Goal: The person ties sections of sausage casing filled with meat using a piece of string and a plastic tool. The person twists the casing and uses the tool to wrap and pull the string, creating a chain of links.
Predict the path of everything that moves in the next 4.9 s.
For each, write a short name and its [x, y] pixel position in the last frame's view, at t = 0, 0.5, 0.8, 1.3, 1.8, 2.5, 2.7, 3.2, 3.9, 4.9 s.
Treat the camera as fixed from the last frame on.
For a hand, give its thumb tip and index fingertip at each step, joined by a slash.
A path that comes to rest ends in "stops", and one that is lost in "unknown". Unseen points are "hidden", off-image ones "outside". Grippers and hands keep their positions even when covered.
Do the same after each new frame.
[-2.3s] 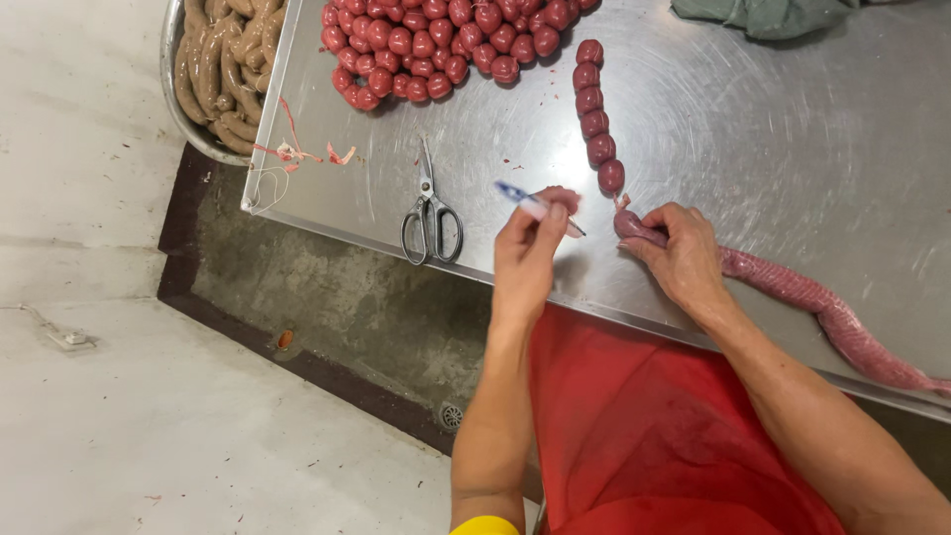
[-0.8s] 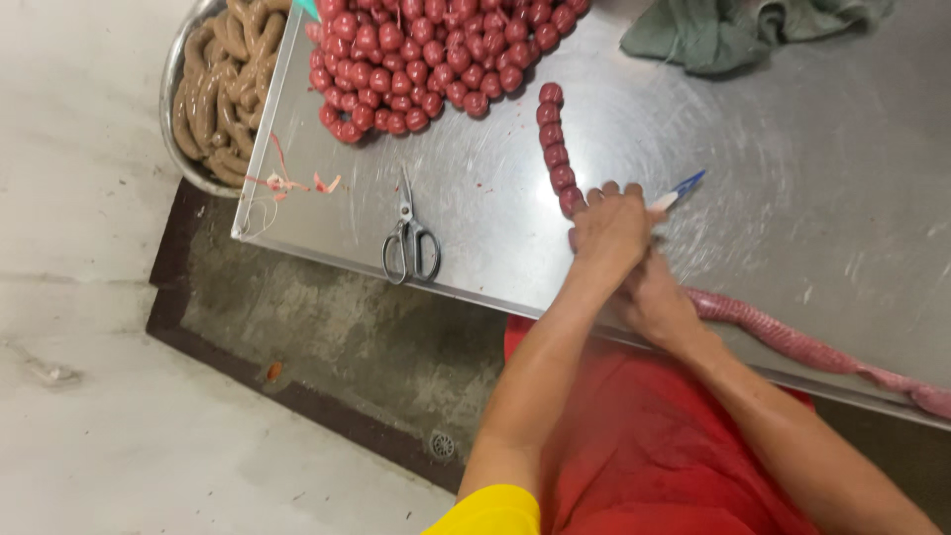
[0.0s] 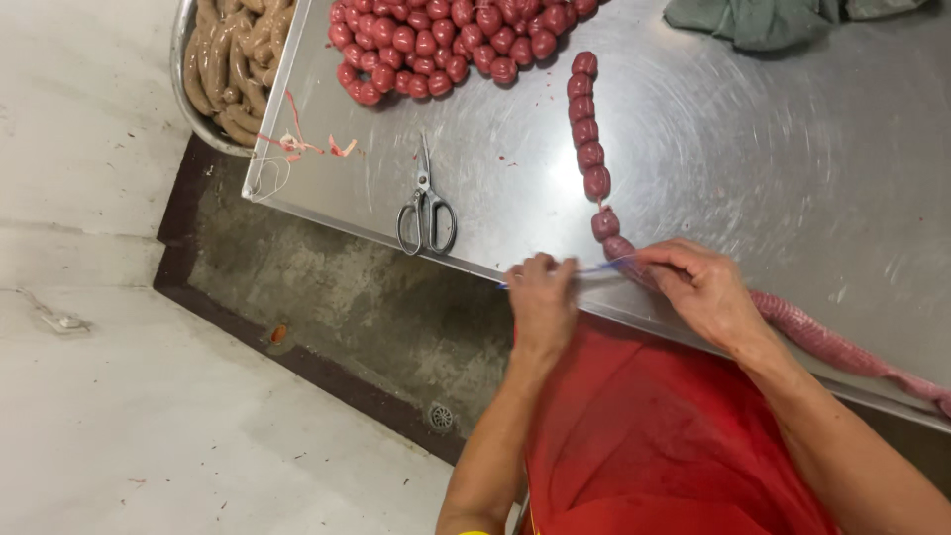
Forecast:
blue and white plastic string shuttle: [568, 273] [578, 193] [510, 296] [272, 432] [572, 297] [594, 228] [637, 237] [565, 452] [549, 296] [663, 255]
chain of tied red sausage links: [591, 155] [591, 155] [590, 142] [602, 156] [611, 148] [655, 134] [662, 117] [635, 154] [644, 179] [699, 168]
long meat-filled sausage casing: [795, 322] [783, 296] [787, 292] [793, 312] [814, 316] [805, 319] [809, 305] [805, 315] [857, 334] [836, 316]
left hand: [569, 274]/[570, 256] [599, 213]/[591, 195] [562, 296]/[557, 308] [390, 418]/[399, 384] [568, 302]/[572, 277] [587, 245]/[583, 222] [625, 256]/[626, 215] [611, 448]/[621, 428] [553, 305]/[548, 276] [644, 278]/[651, 243]
right hand: [655, 270]/[638, 253] [626, 261]/[642, 239] [622, 256]/[647, 243] [615, 255]/[631, 248] [657, 272]/[675, 237] [656, 269]/[656, 241] [659, 270]/[647, 249] [635, 275]/[657, 262] [685, 269]/[702, 247] [681, 290]/[677, 267]

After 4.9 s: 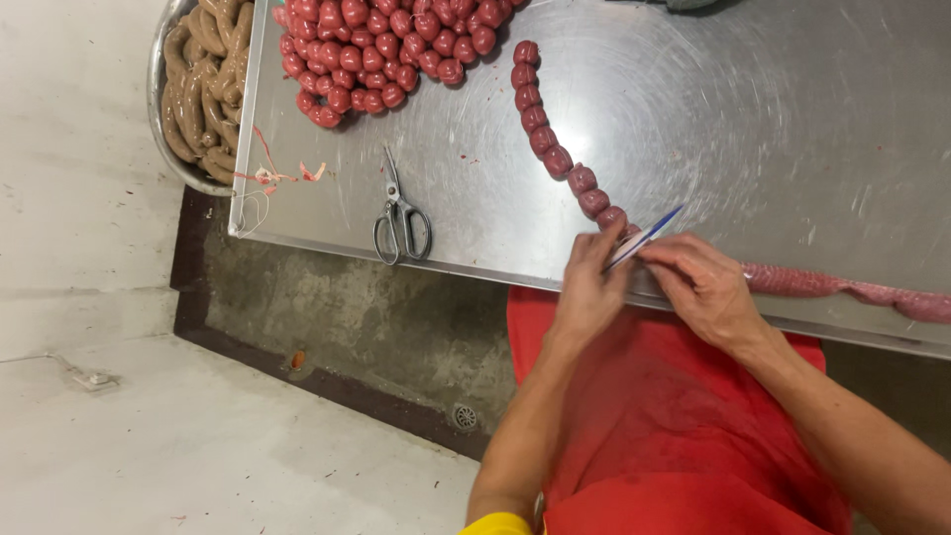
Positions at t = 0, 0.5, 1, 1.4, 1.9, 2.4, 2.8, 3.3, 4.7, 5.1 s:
blue and white plastic string shuttle: [633, 244] [652, 417] [519, 302] [614, 291] [685, 208] [683, 259] [673, 347] [561, 285] [513, 216] [593, 201]
chain of tied red sausage links: [559, 162] [561, 158] [565, 161] [560, 164] [552, 166] [551, 161] [564, 168] [551, 172] [573, 126] [574, 130]
long meat-filled sausage casing: [802, 282] [799, 280] [806, 282] [821, 289] [841, 281] [837, 274] [824, 276] [839, 287] [801, 290] [799, 291]
left hand: [618, 268]/[620, 233] [659, 404]/[672, 391] [537, 323]/[547, 277] [623, 292]/[623, 264] [689, 223]/[683, 196] [688, 269]/[687, 234] [684, 360]/[697, 339] [574, 289]/[569, 260] [524, 236]/[508, 216] [611, 229]/[602, 204]
right hand: [652, 276]/[644, 254] [631, 260]/[655, 247] [636, 242]/[646, 233] [675, 259]/[687, 232] [663, 279]/[662, 239] [675, 278]/[682, 242] [654, 269]/[675, 251] [657, 243]/[654, 243] [658, 268]/[653, 238] [635, 261]/[646, 236]

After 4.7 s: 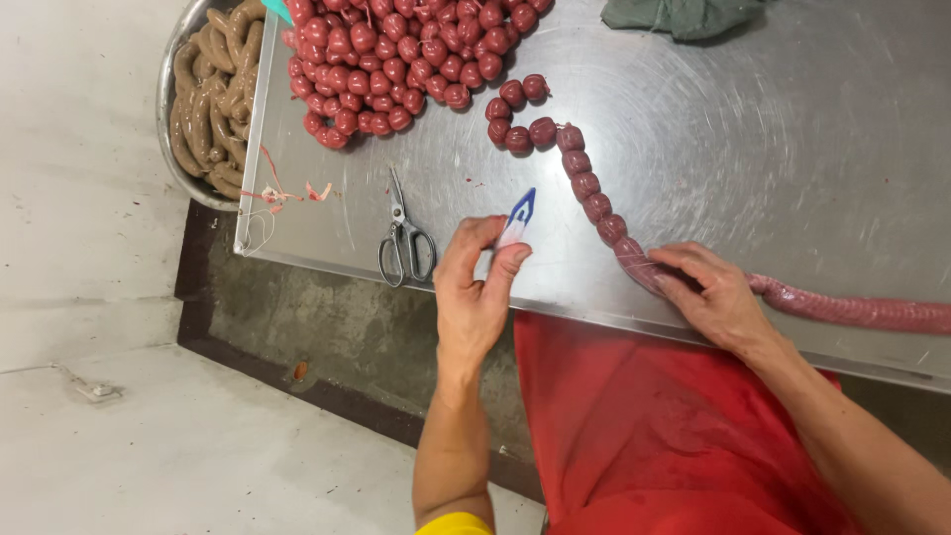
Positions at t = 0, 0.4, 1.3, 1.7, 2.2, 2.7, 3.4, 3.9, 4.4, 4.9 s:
blue and white plastic string shuttle: [511, 233] [593, 213] [336, 514] [300, 357] [589, 283] [335, 320] [600, 376] [650, 228] [736, 338] [473, 320]
chain of tied red sausage links: [571, 141] [572, 145] [577, 150] [588, 147] [567, 148] [568, 154] [561, 133] [566, 153] [572, 163] [567, 153]
long meat-filled sausage casing: [802, 303] [798, 306] [806, 317] [829, 316] [821, 320] [843, 310] [825, 299] [848, 298] [673, 307] [836, 323]
left hand: [522, 254]/[507, 233] [610, 243]/[601, 217] outside [320, 363]/[333, 344] [579, 305]/[574, 278] [348, 320]/[361, 321] [591, 389]/[592, 389] [647, 257]/[633, 221] [735, 370]/[727, 344] [477, 320]/[490, 320]
right hand: [658, 281]/[653, 251] [636, 274]/[646, 249] [625, 278]/[630, 272] [662, 253]/[666, 267] [647, 257]/[653, 245] [675, 244]/[671, 244] [660, 227]/[660, 227] [662, 256]/[657, 252] [670, 262]/[658, 275] [667, 235]/[671, 240]

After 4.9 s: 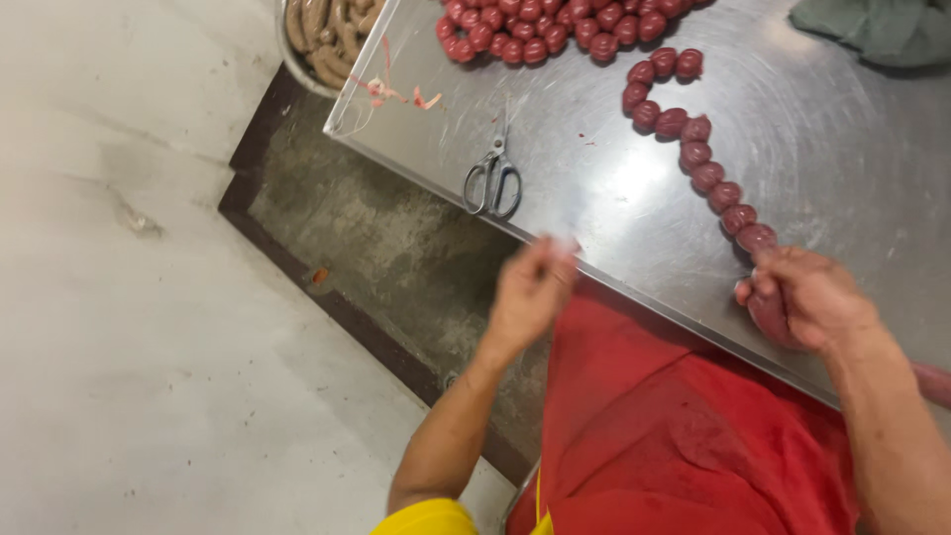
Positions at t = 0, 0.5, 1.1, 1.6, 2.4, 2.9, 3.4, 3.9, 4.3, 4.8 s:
blue and white plastic string shuttle: [550, 262] [809, 287] [459, 218] [582, 193] stops
gray-handled metal scissors: [495, 162] [495, 162] [495, 162] [496, 161] [718, 326] [489, 166] [491, 146] [485, 151] [499, 154] [499, 154]
chain of tied red sausage links: [695, 137] [699, 139] [710, 154] [690, 134] [699, 144] [664, 130] [684, 89] outside hidden hidden
long meat-filled sausage casing: [921, 379] [947, 372] [922, 369] [928, 378] outside [871, 365] [871, 365] [871, 365] [825, 357] outside
left hand: [572, 256]/[580, 262] [796, 314]/[810, 270] [460, 208]/[495, 231] [491, 190]/[474, 155] [698, 367]/[720, 323] [501, 184]/[474, 161] [505, 167]/[482, 146] [498, 169]/[475, 151] [540, 178]/[526, 157] [869, 355]/[899, 328]
right hand: [763, 250]/[763, 258] [782, 295]/[790, 269] [757, 279]/[770, 284] [779, 266]/[758, 262] [778, 307]/[756, 276] [677, 139]/[702, 110] [699, 35]/[693, 50] outside [810, 372]/[844, 330] outside

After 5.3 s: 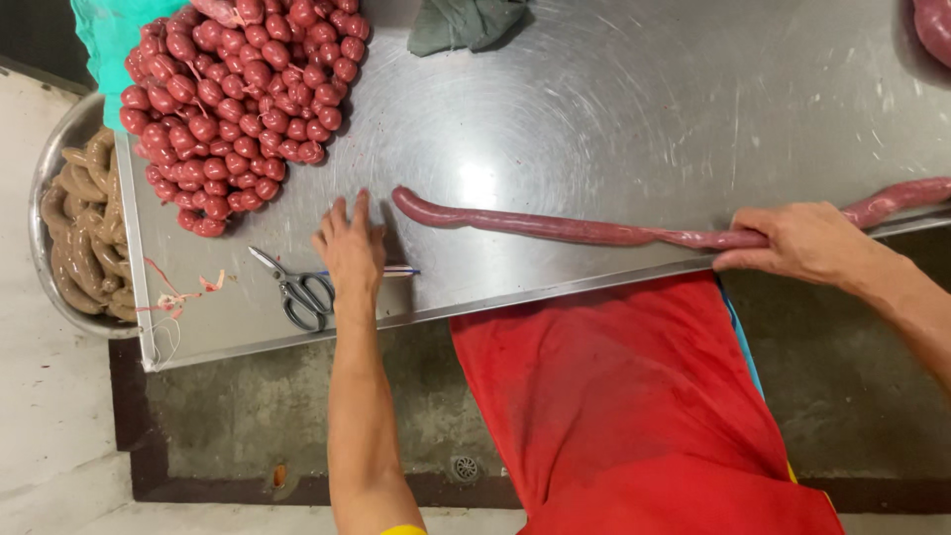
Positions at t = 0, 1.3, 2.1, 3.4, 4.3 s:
blue and white plastic string shuttle: [364, 272] [441, 297] [424, 323] outside [373, 318]
long meat-filled sausage casing: [669, 236] [538, 261] [563, 257] [583, 261] [594, 274]
left hand: [380, 227]/[364, 190] [434, 309]/[436, 298] [431, 328]/[422, 309] [405, 534]/[409, 530] [400, 335]/[383, 319]
right hand: [721, 267]/[742, 240] [428, 185]/[445, 171] [453, 265]/[452, 235] [457, 270]/[470, 252] [480, 279]/[469, 249]

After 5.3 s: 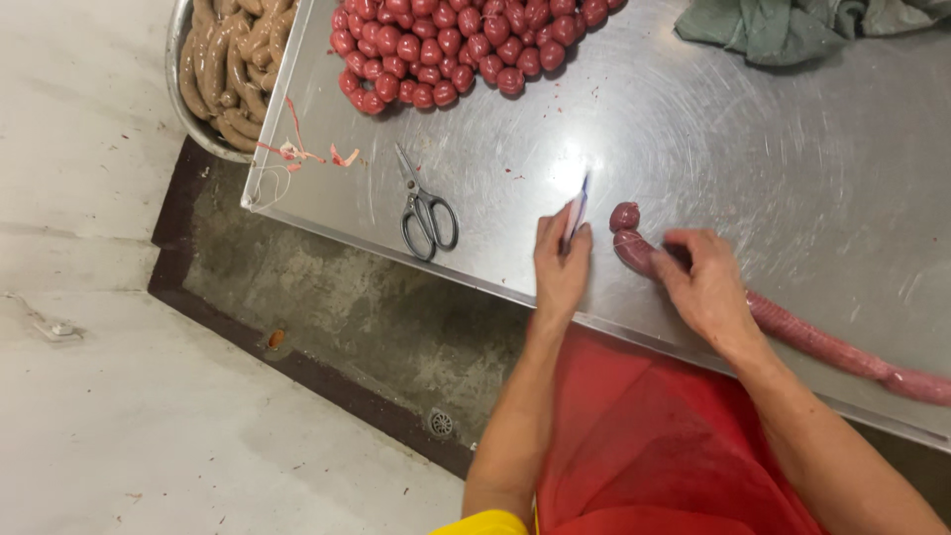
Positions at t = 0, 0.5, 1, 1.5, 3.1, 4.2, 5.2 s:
blue and white plastic string shuttle: [575, 213] [616, 224] [560, 214] [424, 534] [604, 212] [347, 494] [806, 223]
long meat-filled sausage casing: [795, 331] [786, 325] [783, 311] [781, 311] [807, 318] [810, 322] [829, 341]
left hand: [585, 232]/[575, 194] [624, 250]/[608, 197] [587, 222]/[593, 211] outside/[494, 533] [596, 250]/[602, 214] [362, 515]/[391, 480] [787, 243]/[780, 229]
right hand: [658, 257]/[664, 239] [651, 240]/[652, 234] [624, 264]/[647, 240] [625, 251]/[650, 234] [690, 277]/[696, 248] [648, 269]/[659, 265] [676, 298]/[685, 257]

